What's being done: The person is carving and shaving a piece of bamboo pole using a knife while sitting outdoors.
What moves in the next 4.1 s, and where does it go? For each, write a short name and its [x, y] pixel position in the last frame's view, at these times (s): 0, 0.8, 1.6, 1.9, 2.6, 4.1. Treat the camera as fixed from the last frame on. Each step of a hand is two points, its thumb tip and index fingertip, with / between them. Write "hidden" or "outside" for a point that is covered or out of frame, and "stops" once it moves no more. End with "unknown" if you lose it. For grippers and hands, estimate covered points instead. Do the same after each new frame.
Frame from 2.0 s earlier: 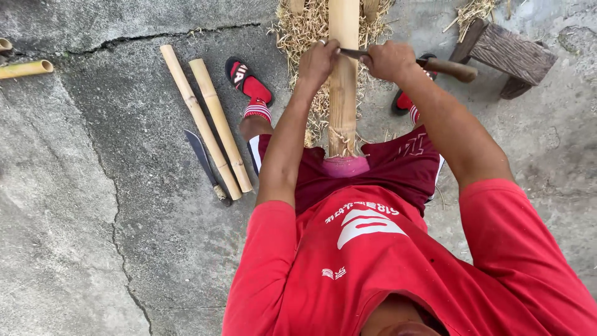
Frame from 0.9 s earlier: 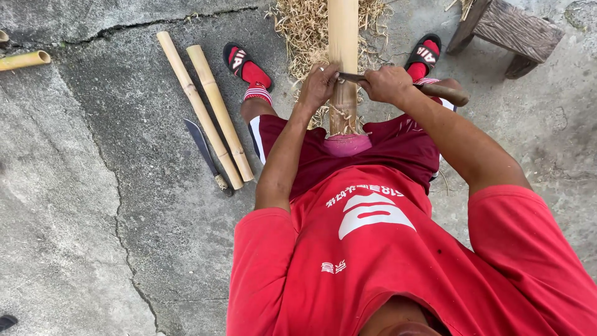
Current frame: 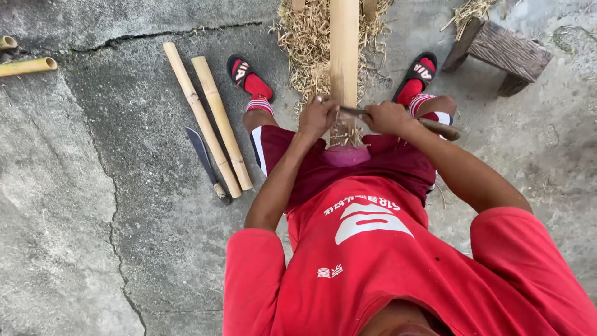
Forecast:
long knife with wooden handle: [401, 120] [407, 58] [406, 95] [403, 109] [412, 62] [403, 112]
left hand: [336, 109]/[337, 106] [333, 48]/[333, 53] [339, 86]/[337, 84] [338, 103]/[336, 98] [337, 53]/[337, 57] [326, 112]/[333, 106]
right hand: [360, 118]/[368, 115] [355, 58]/[369, 52] [358, 95]/[371, 93] [359, 109]/[370, 105] [362, 63]/[375, 61] [355, 118]/[366, 113]

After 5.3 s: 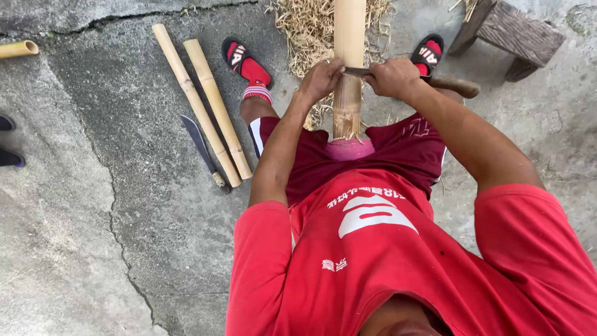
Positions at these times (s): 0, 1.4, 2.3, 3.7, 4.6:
long knife with wooden handle: [412, 79] [411, 59] [408, 94] [430, 128] [429, 126]
thick shaved bamboo pole: [349, 51] [349, 51] [349, 51] outside [365, 5]
left hand: [345, 67]/[341, 67] [344, 40]/[343, 43] [345, 84]/[344, 88] [367, 90]/[341, 71] [254, 169]/[244, 165]
right hand: [364, 79]/[377, 74] [366, 55]/[377, 53] [363, 95]/[374, 92] [402, 107]/[412, 108] [399, 104]/[410, 101]

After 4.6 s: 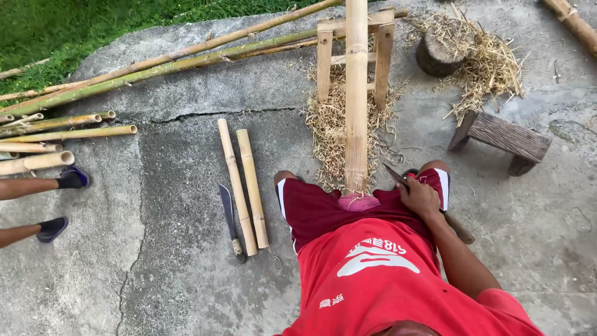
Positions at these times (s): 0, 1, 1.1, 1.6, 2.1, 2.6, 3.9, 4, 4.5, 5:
long knife with wooden handle: [427, 203] [430, 202] [428, 198] [426, 185] [412, 154] [405, 134] [399, 185] [400, 190] [390, 146] [390, 157]
left hand: [276, 242]/[269, 236] [283, 258]/[271, 255] [285, 261]/[273, 259] [296, 148]/[294, 145] [360, 138]/[360, 137] [353, 125]/[352, 129] [353, 180]/[349, 178] [346, 185]/[344, 178] [342, 134]/[343, 136] [344, 145]/[342, 151]
right hand: [399, 185]/[408, 184] [400, 183]/[410, 184] [398, 181]/[409, 182] [396, 166]/[404, 167] [379, 144]/[386, 146] [372, 133]/[380, 133] [365, 183]/[373, 183] [365, 191]/[371, 190] [359, 142]/[368, 146] [361, 155]/[370, 157]

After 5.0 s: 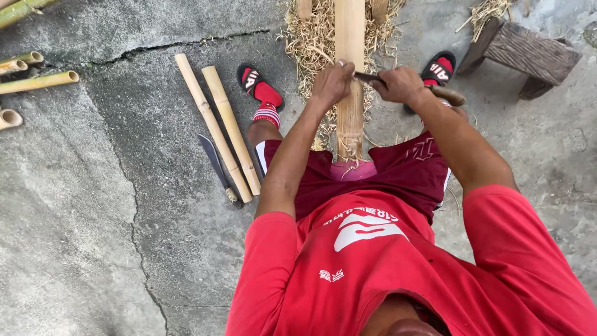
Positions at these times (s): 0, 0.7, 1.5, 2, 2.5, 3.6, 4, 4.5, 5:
long knife with wooden handle: [410, 87] [404, 120] [400, 93] [402, 129] [398, 118] [407, 69] [410, 76] [408, 110] [407, 125]
left hand: [349, 71]/[345, 79] [347, 114]/[347, 110] [346, 77]/[346, 78] [346, 127]/[345, 131] [350, 104]/[347, 107] [335, 55]/[336, 52] [348, 58]/[343, 63] [346, 99]/[344, 96] [340, 122]/[339, 122]
right hand: [372, 85]/[383, 85] [366, 123]/[378, 121] [367, 87]/[378, 89] [367, 134]/[379, 131] [366, 114]/[375, 112] [361, 65]/[375, 70] [366, 73]/[381, 73] [364, 110]/[378, 107] [364, 128]/[374, 124]

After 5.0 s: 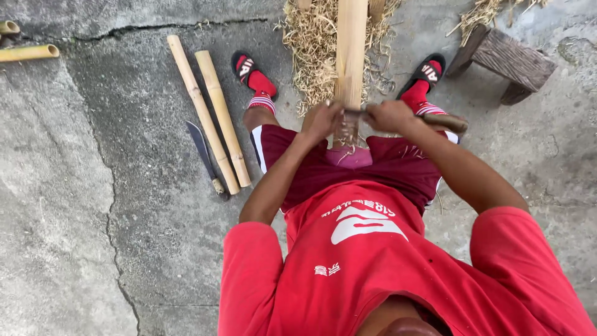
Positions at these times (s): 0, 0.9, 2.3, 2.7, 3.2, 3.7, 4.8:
long knife with wooden handle: [406, 118] [408, 93] [418, 76] [416, 103] [412, 141] [421, 67] [407, 132]
left hand: [340, 112]/[339, 112] [350, 78]/[345, 83] [349, 63]/[346, 66] [351, 89]/[347, 90] [345, 137]/[345, 135] [349, 55]/[350, 58] [344, 122]/[344, 119]
right hand: [363, 119]/[373, 115] [369, 88]/[380, 86] [373, 73]/[386, 71] [370, 98]/[383, 95] [367, 141]/[374, 134] [373, 66]/[387, 64] [366, 130]/[374, 125]

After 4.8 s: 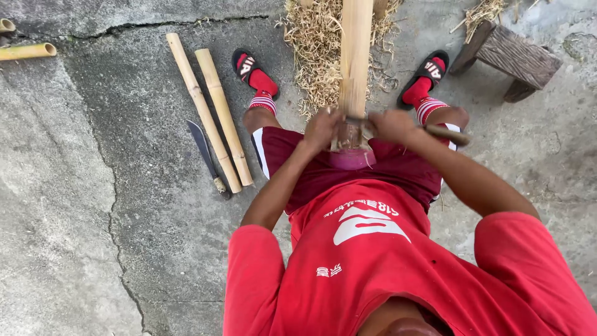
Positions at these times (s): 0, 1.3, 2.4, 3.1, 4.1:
long knife with wooden handle: [408, 128] [417, 111] [415, 95] [423, 99] [416, 101]
left hand: [343, 118]/[343, 115] [349, 99]/[348, 98] [350, 80]/[350, 80] [350, 87]/[353, 86] [348, 86]/[347, 87]
right hand: [366, 126]/[374, 121] [367, 109]/[380, 105] [368, 92]/[380, 87] [375, 96]/[386, 98] [364, 100]/[378, 97]

